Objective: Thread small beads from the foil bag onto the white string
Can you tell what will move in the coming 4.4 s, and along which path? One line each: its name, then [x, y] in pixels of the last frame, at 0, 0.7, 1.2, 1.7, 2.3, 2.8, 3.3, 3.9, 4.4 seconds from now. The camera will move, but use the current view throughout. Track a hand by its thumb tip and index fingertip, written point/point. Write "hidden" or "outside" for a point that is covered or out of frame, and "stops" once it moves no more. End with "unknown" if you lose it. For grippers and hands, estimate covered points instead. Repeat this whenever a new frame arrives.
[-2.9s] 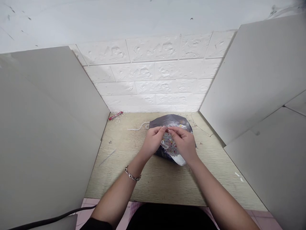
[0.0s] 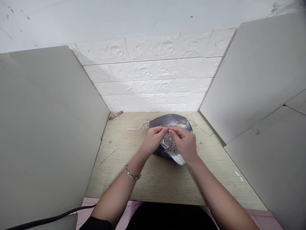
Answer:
thin string with small beads: [168, 129] [168, 128] [174, 127] [177, 133] [177, 134] [173, 127] [169, 129] stops
left hand: [169, 128]/[170, 134] [168, 127]/[173, 127] [170, 130]/[169, 131] [181, 143]/[181, 141] [180, 142]/[180, 143] [170, 127]/[165, 133] [170, 128]/[165, 135] [170, 128]/[165, 136] [168, 129]/[163, 139]
right hand: [171, 132]/[168, 130] [173, 131]/[169, 131] [181, 123]/[179, 126] [186, 124]/[176, 124] [184, 125]/[174, 126] [178, 125]/[174, 126] [171, 133]/[168, 129] [173, 132]/[173, 132] [172, 133]/[170, 131]

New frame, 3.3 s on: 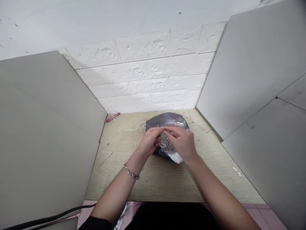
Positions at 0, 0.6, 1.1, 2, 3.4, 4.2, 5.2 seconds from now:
left hand: [165, 128]/[160, 134] [165, 128]/[160, 136] [163, 129]/[159, 139] [164, 130]/[163, 124] [165, 133]/[165, 133] stops
right hand: [166, 132]/[163, 129] [168, 132]/[168, 131] [167, 132]/[165, 131] [169, 126]/[175, 131] [167, 128]/[172, 133] stops

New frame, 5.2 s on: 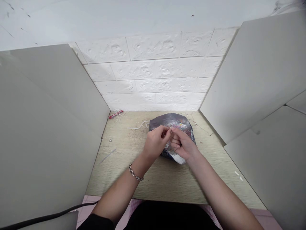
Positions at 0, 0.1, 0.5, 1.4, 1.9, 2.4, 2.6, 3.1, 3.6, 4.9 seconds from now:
right hand: [172, 128]/[176, 133] [172, 128]/[175, 132] [172, 128]/[171, 128] [172, 128]/[170, 129] [172, 130]/[172, 132] [172, 129]/[172, 133] [172, 129]/[172, 132] [174, 127]/[170, 126] stops

